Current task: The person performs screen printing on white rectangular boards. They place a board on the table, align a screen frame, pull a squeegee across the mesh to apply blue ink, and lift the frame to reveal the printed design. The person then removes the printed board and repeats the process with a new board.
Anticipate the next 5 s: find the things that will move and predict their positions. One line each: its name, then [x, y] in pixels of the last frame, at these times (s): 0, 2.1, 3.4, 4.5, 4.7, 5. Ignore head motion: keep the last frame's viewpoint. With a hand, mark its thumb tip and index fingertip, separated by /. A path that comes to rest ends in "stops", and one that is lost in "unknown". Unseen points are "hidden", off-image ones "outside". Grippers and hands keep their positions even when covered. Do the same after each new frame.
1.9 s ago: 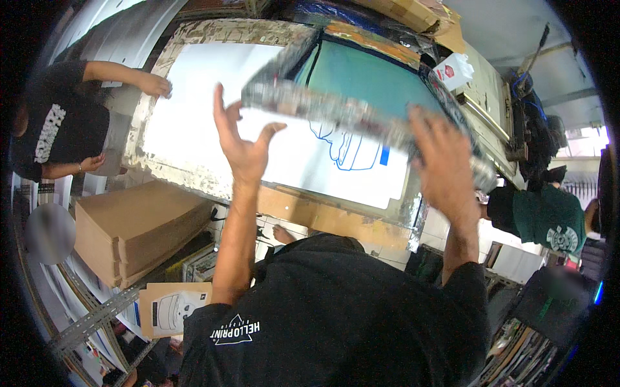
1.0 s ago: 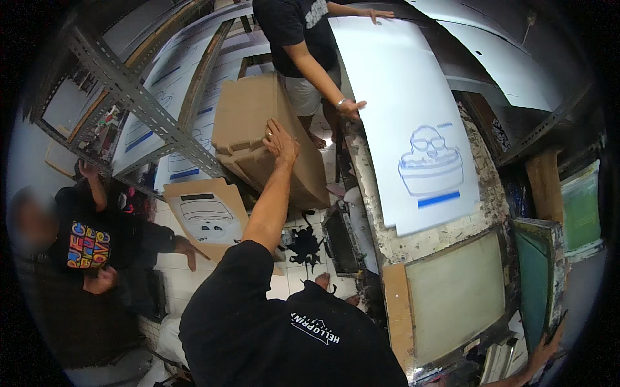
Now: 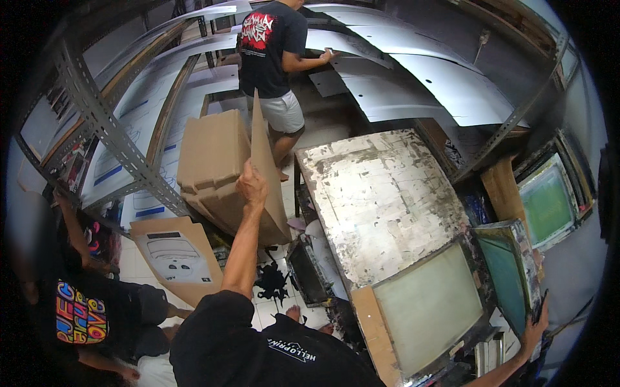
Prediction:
screen printing frame with green mesh: [509, 276] [513, 272] [512, 268] [527, 269] [526, 273] [527, 278]
white rectangular board: [263, 164] [372, 251] [372, 251] [415, 262] [411, 265] [412, 270]
left hand: [254, 170]/[249, 159] [357, 165]/[339, 138] [291, 80]/[260, 75] [418, 294]/[430, 265] [418, 295]/[430, 266] [419, 299]/[432, 270]
right hand: [531, 313]/[546, 295] [542, 299]/[555, 285] [541, 295]/[555, 281] [548, 298]/[561, 278] [550, 297]/[562, 280] [544, 305]/[561, 279]

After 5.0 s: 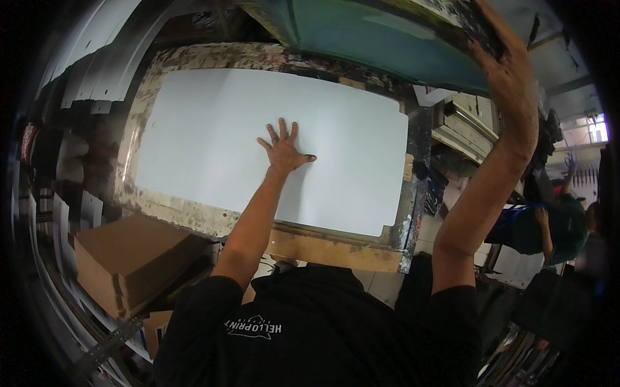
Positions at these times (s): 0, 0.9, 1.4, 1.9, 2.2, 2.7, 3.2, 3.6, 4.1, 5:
screen printing frame with green mesh: [387, 41] [323, 148] [328, 159] [330, 149] [328, 151] [332, 148] [336, 151] [333, 149] [329, 144] [331, 152]
wooden squeegee: hidden [320, 71] [320, 71] [340, 58] [340, 62] [335, 134] [310, 239] [312, 224] [315, 169] [340, 68]
white rectangular board: [276, 147] [228, 141] stops
left hand: [315, 161]/[296, 124] [287, 194]/[234, 156] [280, 218]/[253, 199] [275, 226]/[247, 209] [275, 226]/[247, 209] [273, 220]/[249, 203] [273, 216]/[250, 199] [272, 217]/[250, 199] [271, 223]/[253, 204] [268, 227]/[248, 209]
right hand: [479, 61]/outside [376, 222]/[388, 185] [361, 107]/[361, 73] [351, 66]/[345, 48] [349, 74]/[344, 59] [345, 131]/[336, 117] [341, 212]/[328, 191] [339, 210]/[327, 181] [346, 173]/[341, 145] [349, 79]/[347, 52]

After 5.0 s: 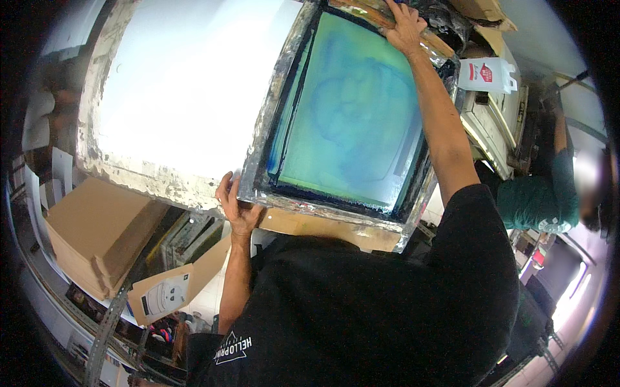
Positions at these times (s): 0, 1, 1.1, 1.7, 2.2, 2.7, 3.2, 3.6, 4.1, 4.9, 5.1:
screen printing frame with green mesh: [349, 114] [505, 159] [527, 147] [524, 102] [490, 72] [479, 48] [477, 48] [461, 50] [464, 34] [491, 34] [509, 53]
white rectangular board: [218, 92] [218, 92] [218, 92] [265, 92] [188, 149] [151, 183] [151, 183] [151, 183] [151, 183] hidden hidden
white rectangular board: hidden hidden hidden hidden hidden hidden hidden [108, 205] [82, 240] [149, 147] [198, 144]
left hand: [262, 196]/[238, 176] [180, 137]/[168, 114] [181, 143]/[182, 142] [185, 143]/[192, 143] [127, 186]/[128, 180] [85, 231]/[72, 251] [87, 219]/[79, 222] [95, 213]/[84, 217] [92, 269]/[85, 269] [285, 214]/[288, 196] [339, 250]/[358, 229]
right hand: [383, 29]/outside [516, 201]/[563, 196] [536, 194]/[579, 185] [553, 168]/[592, 159] [549, 166]/[585, 143] [540, 152]/[570, 125] [546, 170]/[576, 145] [546, 152]/[567, 126] [541, 139]/[564, 113] [555, 141]/[582, 115] [558, 154]/[591, 130]

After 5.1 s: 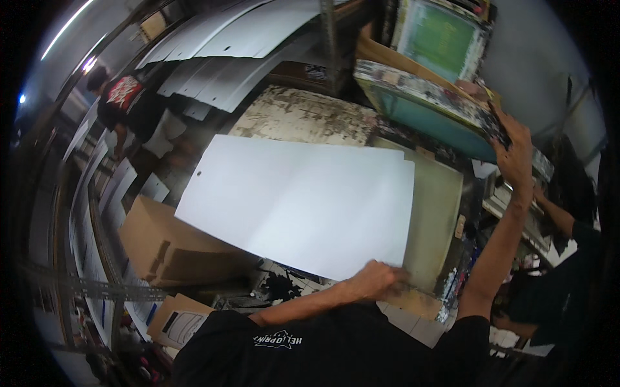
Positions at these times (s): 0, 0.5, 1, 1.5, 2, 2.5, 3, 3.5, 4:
screen printing frame with green mesh: [436, 111] [454, 116] [461, 115] [469, 124] [429, 139] [438, 152] [436, 146] [422, 155] [406, 188]
white rectangular board: [300, 203] [321, 215] [350, 193] [359, 193] [351, 194] [350, 199] [348, 199] [314, 173] [314, 173]
left hand: [386, 291]/[402, 272] [345, 223]/[328, 193] [376, 202]/[365, 172] [382, 203]/[371, 173] [387, 194]/[377, 168] [392, 187]/[382, 165] [391, 167]/[379, 150] [295, 207]/[289, 221] [345, 233]/[319, 204]
right hand: [496, 139]/[494, 104] [492, 139]/[491, 102] [492, 137]/[493, 101] [492, 138]/[491, 102] [479, 177]/[482, 138] [475, 192]/[478, 152] [478, 185]/[480, 145] [474, 203]/[476, 164] [415, 267]/[428, 228]

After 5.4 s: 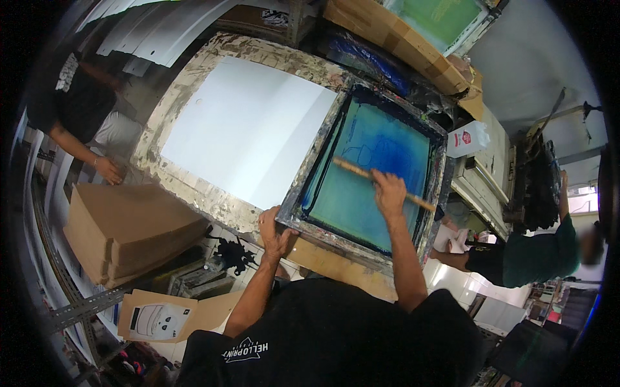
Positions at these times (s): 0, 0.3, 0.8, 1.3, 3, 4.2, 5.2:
screen printing frame with green mesh: [370, 174] [369, 174] [368, 175] [369, 174] [402, 165] [432, 112] [434, 96]
wooden squeegee: [384, 185] [366, 235] [362, 234] [370, 207] [409, 108] stops
left hand: [294, 227]/[279, 208] [294, 226]/[281, 206] [294, 225]/[281, 206] [292, 231]/[282, 211] [303, 176]/[276, 142] [121, 219]/[102, 220] [135, 266]/[113, 257]
right hand: [378, 185]/[374, 170] [363, 235]/[359, 219] [360, 233]/[357, 207] [367, 216]/[372, 190] [426, 236]/[426, 192] [510, 147]/[511, 122] [511, 134]/[511, 104]

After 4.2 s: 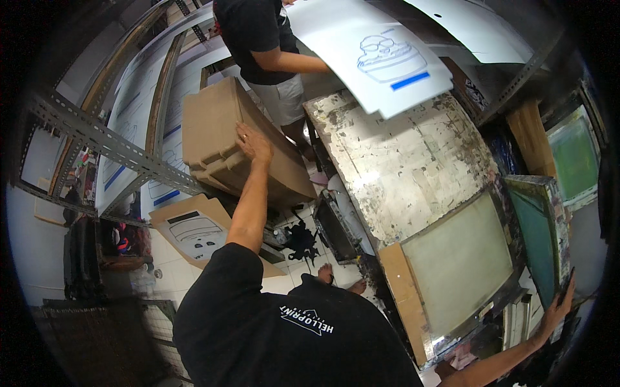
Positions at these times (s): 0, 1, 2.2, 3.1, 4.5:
screen printing frame with green mesh: [538, 242] [545, 232] [564, 251] [566, 254] [479, 259]
white rectangular board: hidden [320, 71] [404, 217] [435, 221] [436, 182]
left hand: [258, 138]/[241, 123] [318, 194]/[320, 171] [419, 238]/[425, 202] [449, 244]/[460, 212] [418, 263]/[418, 227]
right hand: [563, 290]/[572, 275] [567, 283]/[578, 263] [571, 277]/[586, 260] [573, 276]/[588, 258] [467, 299]/[491, 279]

